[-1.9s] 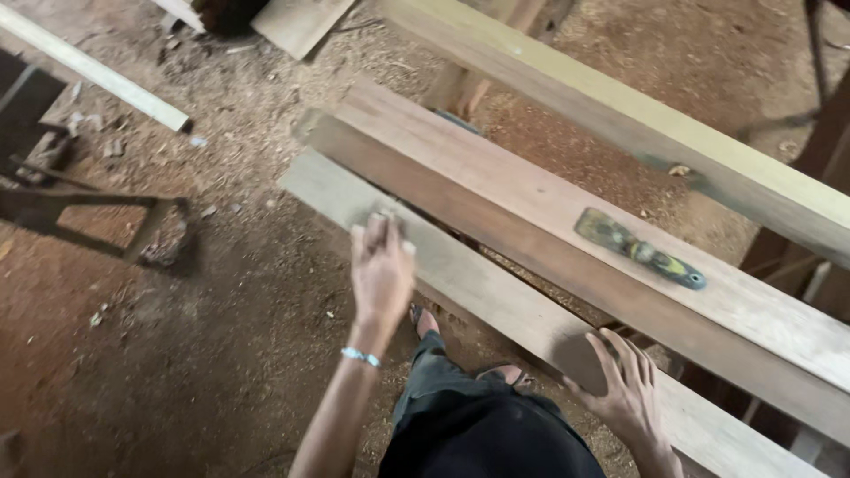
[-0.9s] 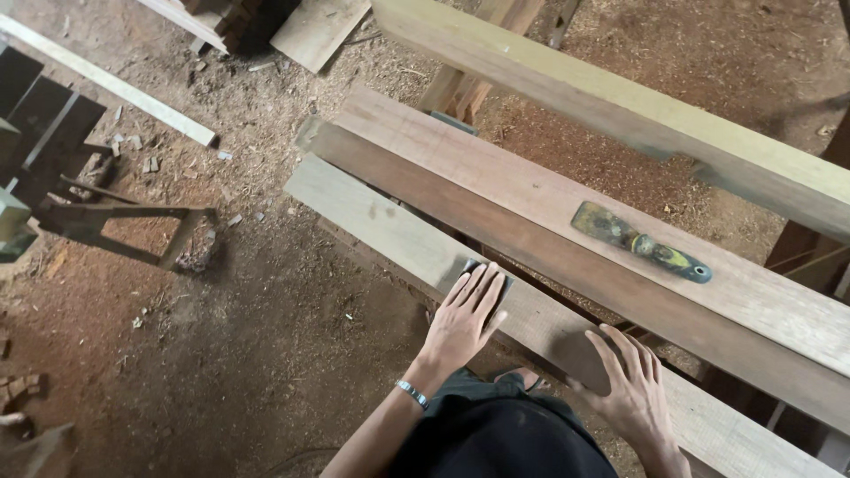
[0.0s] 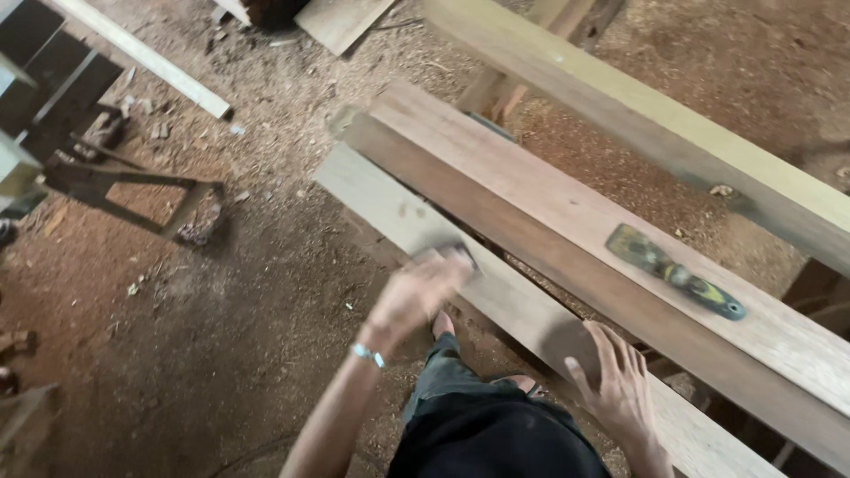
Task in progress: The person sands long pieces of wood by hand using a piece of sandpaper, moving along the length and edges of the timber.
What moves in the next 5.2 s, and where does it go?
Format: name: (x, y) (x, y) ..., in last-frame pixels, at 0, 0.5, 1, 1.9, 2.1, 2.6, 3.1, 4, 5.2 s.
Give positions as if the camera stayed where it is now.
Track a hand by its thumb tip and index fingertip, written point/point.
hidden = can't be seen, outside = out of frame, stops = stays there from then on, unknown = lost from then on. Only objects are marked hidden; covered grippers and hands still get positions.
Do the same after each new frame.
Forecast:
dark piece of sandpaper: (454, 259) (435, 255) (433, 262) (325, 155) (405, 211) (401, 208) (412, 207) (377, 172) (383, 196)
left hand: (446, 282)/(456, 263) (434, 282)/(444, 264) (432, 270)/(440, 258) (347, 183)/(346, 163) (401, 231)/(426, 220) (398, 224)/(400, 205) (421, 233)/(424, 213) (385, 191)/(375, 172) (389, 218)/(386, 201)
right hand: (571, 362)/(594, 322) (556, 327)/(570, 298) (550, 315)/(577, 285) (559, 312)/(578, 287) (556, 310)/(576, 285) (556, 305)/(576, 281) stops

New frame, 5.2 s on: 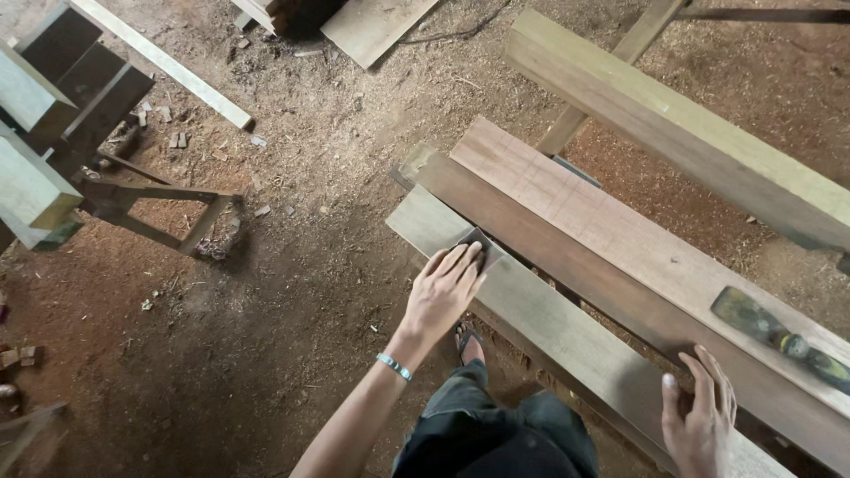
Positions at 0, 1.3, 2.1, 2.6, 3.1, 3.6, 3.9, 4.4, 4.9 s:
dark piece of sandpaper: (477, 251) (488, 281) (415, 215) (426, 216) (425, 220) (427, 214) (508, 303) (527, 317) (513, 294)
left hand: (484, 276)/(479, 256) (483, 299)/(496, 271) (430, 234)/(420, 207) (421, 227)/(421, 207) (441, 238)/(428, 220) (441, 228)/(431, 208) (507, 315)/(512, 294) (530, 338)/(540, 312) (508, 306)/(516, 283)

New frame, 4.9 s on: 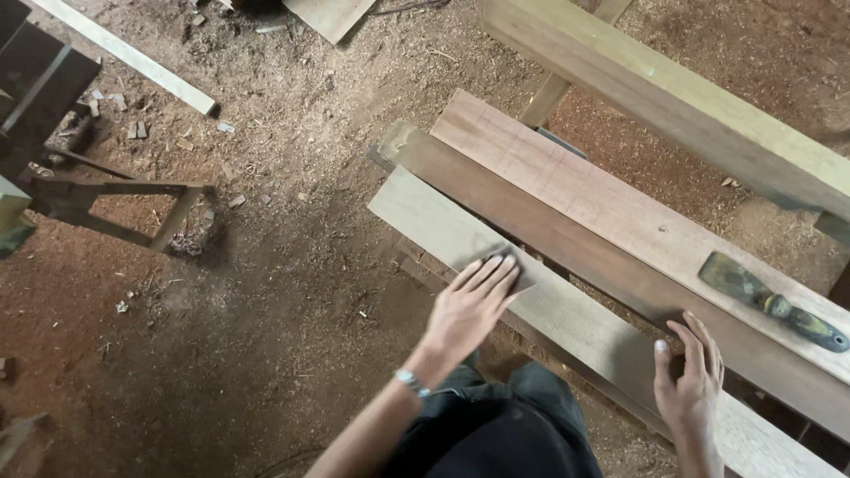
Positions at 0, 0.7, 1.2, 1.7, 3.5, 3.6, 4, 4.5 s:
dark piece of sandpaper: (503, 270) (407, 187) (405, 199) (438, 221) (474, 224) (526, 279) (441, 202) (406, 201)
left hand: (499, 282)/(506, 259) (421, 196)/(411, 172) (420, 207)/(406, 187) (441, 237)/(436, 216) (453, 232)/(467, 217) (488, 280)/(497, 257) (461, 224)/(448, 205) (429, 220)/(420, 201)

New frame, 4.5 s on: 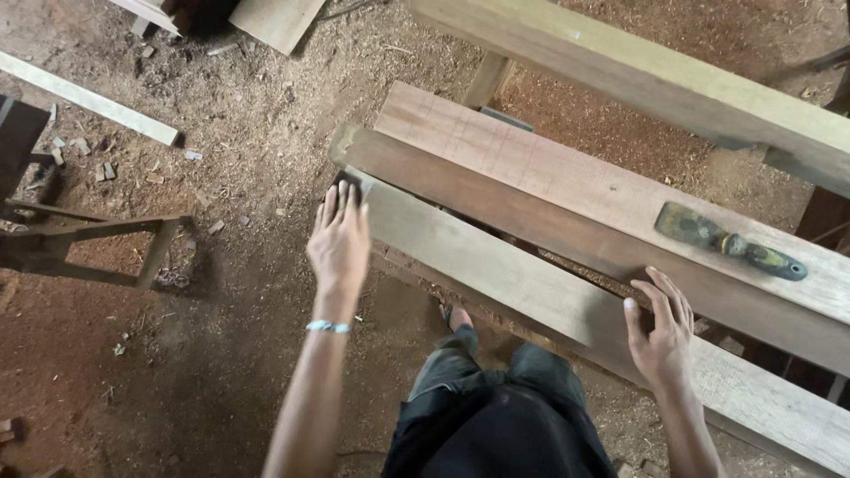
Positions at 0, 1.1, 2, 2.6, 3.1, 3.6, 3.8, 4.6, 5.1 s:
dark piece of sandpaper: (349, 190) (488, 249) (784, 413) outside outside outside (822, 420) (626, 325) (659, 311)
long pale wooden plank: (627, 329) (627, 329) (627, 329) (627, 329) (627, 329) (627, 329) (627, 329) (652, 331) (659, 327)
left hand: (374, 205)/(364, 188) (470, 244)/(491, 255) (655, 367)/(667, 322) (702, 399)/(718, 347) (664, 382)/(664, 321) (500, 292)/(486, 247) (451, 277)/(434, 236) (325, 166)/(302, 158) (317, 172)/(323, 193)
right hand: (629, 305)/(638, 285) (622, 310)/(635, 286) (799, 397)/(780, 377) outside outside (818, 426)/outside (788, 413)/(840, 404) (607, 321)/(648, 307) (642, 298)/(689, 294)

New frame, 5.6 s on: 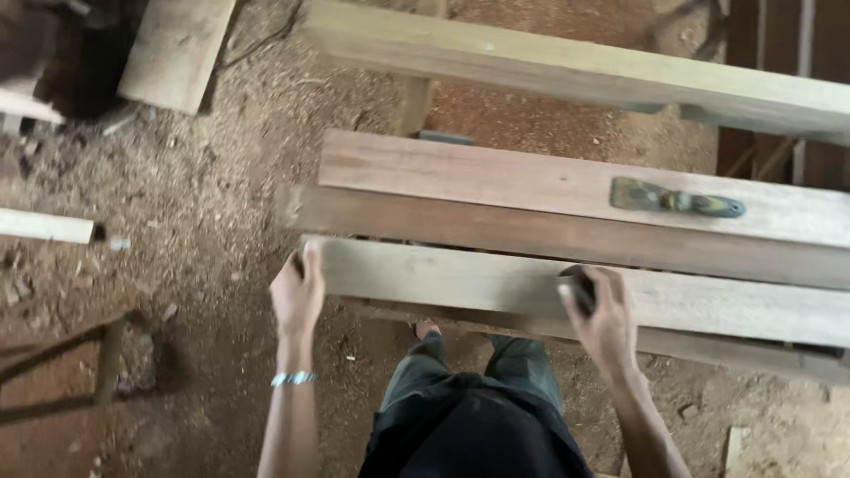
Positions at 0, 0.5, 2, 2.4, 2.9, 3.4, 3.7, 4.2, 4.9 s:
dark piece of sandpaper: (579, 289) (522, 289) (513, 259) (520, 268) (555, 269) (545, 278) (417, 301) (430, 263) (440, 289)
left hand: (311, 246)/(319, 267) (304, 239)/(308, 245) (315, 242)/(318, 241) (308, 242)/(316, 244) (303, 248)/(306, 251) stops
right hand: (572, 289)/(592, 270) (516, 294)/(520, 283) (494, 271)/(496, 237) (496, 277)/(499, 246) (529, 278)/(539, 248) (511, 282)/(522, 249) (409, 315)/(401, 284) (416, 290)/(417, 257) (429, 312)/(426, 276)

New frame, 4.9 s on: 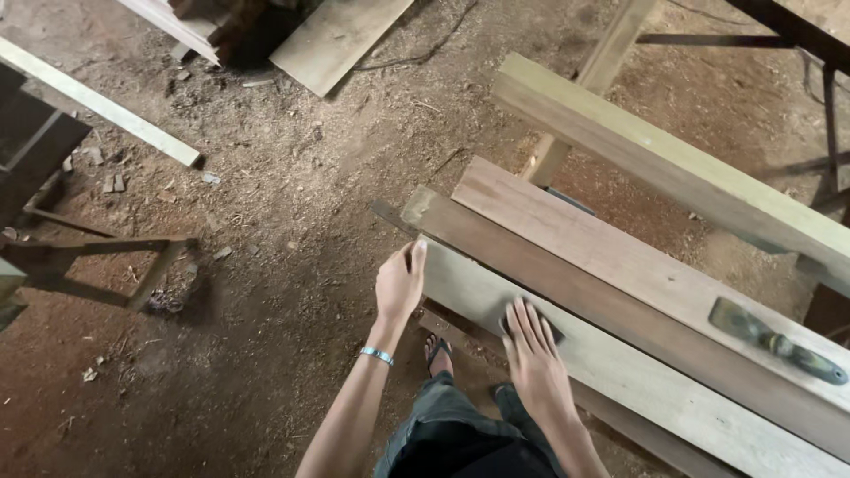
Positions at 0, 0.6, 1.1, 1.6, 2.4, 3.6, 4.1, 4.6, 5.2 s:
dark piece of sandpaper: (531, 327) (555, 337) (547, 337) (572, 334) (657, 387) (652, 363) (680, 390) (638, 379) (664, 385)
left hand: (420, 243)/(415, 243) (422, 240)/(418, 239) (424, 240)/(421, 241) (424, 243)/(419, 242) (474, 273)/(468, 247) (567, 367)/(573, 298) (571, 366)/(575, 297) (568, 360)/(575, 293) (483, 253)/(467, 218)
right hand: (514, 344)/(520, 310) (537, 353)/(545, 319) (535, 351)/(541, 320) (552, 350)/(563, 317) (629, 379)/(648, 351) (620, 362)/(640, 336) (642, 391)/(661, 365) (616, 389)/(622, 362) (634, 387)/(648, 359)

